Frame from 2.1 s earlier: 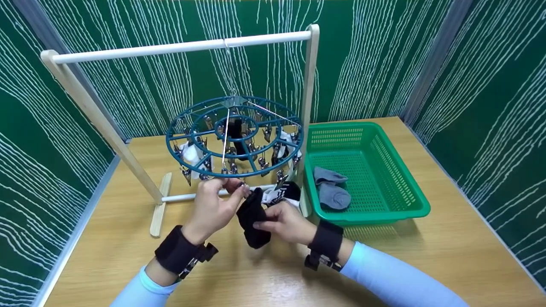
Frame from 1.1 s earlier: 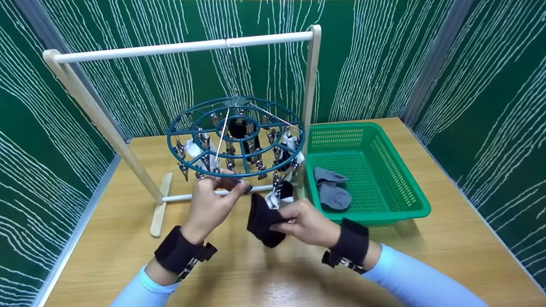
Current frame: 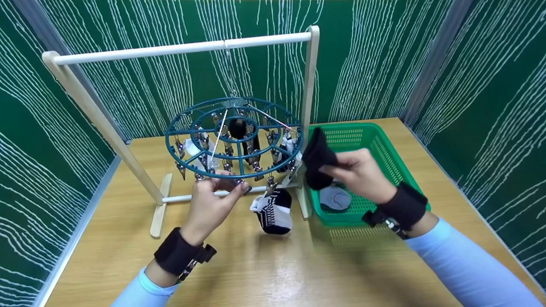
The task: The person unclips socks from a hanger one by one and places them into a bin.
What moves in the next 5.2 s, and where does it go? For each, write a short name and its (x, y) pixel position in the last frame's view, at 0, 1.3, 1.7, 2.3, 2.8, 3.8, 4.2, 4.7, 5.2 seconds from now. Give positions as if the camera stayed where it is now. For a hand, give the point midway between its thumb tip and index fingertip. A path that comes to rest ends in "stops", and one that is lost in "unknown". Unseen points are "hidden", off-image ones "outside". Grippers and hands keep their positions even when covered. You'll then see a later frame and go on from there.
plain black sock: (318, 159) (323, 149) (321, 163) (327, 177) (329, 189) stops
left hand: (255, 182) (258, 184) (258, 185) (259, 186) (259, 186) (255, 186) (267, 174) (252, 170) (237, 170)
right hand: (330, 167) (343, 153) (341, 162) (343, 176) (346, 165) (310, 148) (303, 149) (297, 152) (298, 147)

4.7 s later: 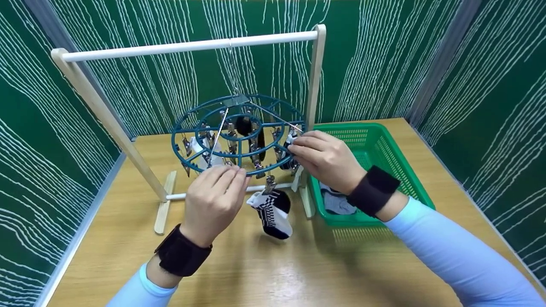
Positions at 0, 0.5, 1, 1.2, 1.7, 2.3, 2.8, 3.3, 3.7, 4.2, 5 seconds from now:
black and white checkered sock: (272, 212) (272, 212) (272, 212) (272, 212) (272, 212) (272, 212) (272, 212) (272, 212) (272, 212) (272, 212) (256, 214)
left hand: (256, 169) (242, 168) (228, 167) (227, 167) (225, 165) (245, 181) (257, 182) (259, 185) stops
right hand: (302, 151) (303, 147) (302, 144) (302, 143) (301, 144) (301, 144) (302, 144) (303, 146) (307, 151) (303, 184) (275, 222)

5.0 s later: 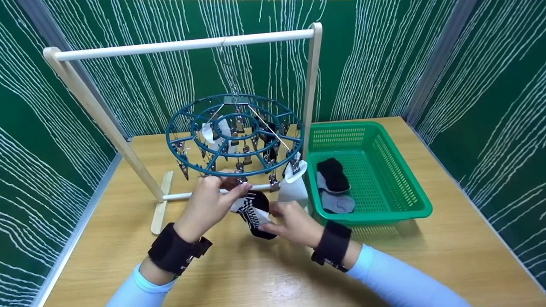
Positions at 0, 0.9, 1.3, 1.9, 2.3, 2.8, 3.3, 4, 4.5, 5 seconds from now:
black and white checkered sock: (254, 214) (257, 215) (259, 215) (266, 214) (275, 212) (299, 203) (329, 177) (347, 144) (341, 137) (331, 161)
right hand: (273, 222) (274, 220) (279, 222) (288, 222) (297, 220) (316, 203) (342, 176) (362, 141) (362, 139) (357, 159)

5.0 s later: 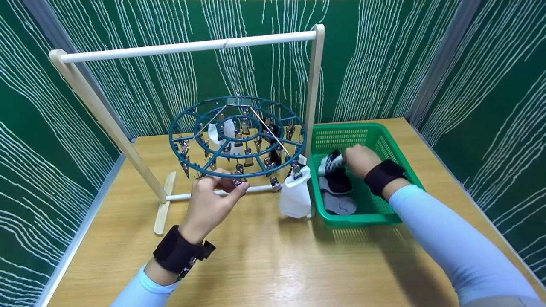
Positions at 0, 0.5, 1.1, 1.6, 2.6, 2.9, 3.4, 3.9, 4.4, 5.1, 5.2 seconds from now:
black and white checkered sock: (334, 164) (327, 170) (325, 169) (321, 173) stops
left hand: (257, 182) (257, 184) (257, 180) (256, 182) (247, 185) (260, 173) (254, 170) (240, 170) (224, 166) (209, 160) (208, 160)
right hand: (360, 161) (351, 180) (348, 173) (337, 150) (311, 141) (310, 142) (308, 144) (307, 144) (313, 136) (309, 140) (309, 142)

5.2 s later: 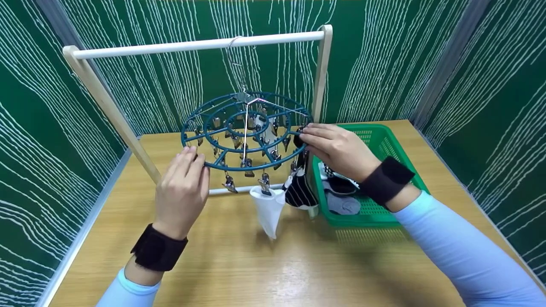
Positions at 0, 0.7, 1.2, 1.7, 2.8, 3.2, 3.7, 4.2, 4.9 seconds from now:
left hand: (215, 159) (261, 188) (274, 178) (278, 181) stops
right hand: (314, 142) (314, 142) (314, 144) (313, 144) (311, 185) (297, 201) (283, 209) stops

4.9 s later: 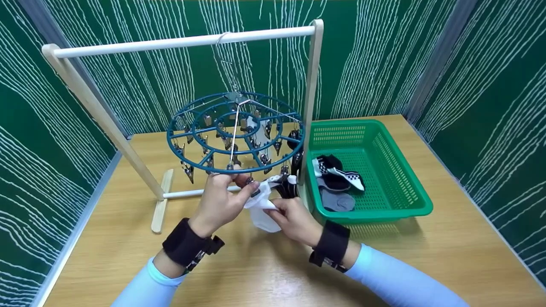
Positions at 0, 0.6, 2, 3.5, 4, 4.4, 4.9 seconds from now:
plain white sock: (263, 210) (275, 220) (328, 154) (337, 170) (333, 174) (342, 176) (342, 176)
right hand: (275, 210) (287, 207) (344, 141) (350, 159) (348, 171) (345, 161) (334, 143)

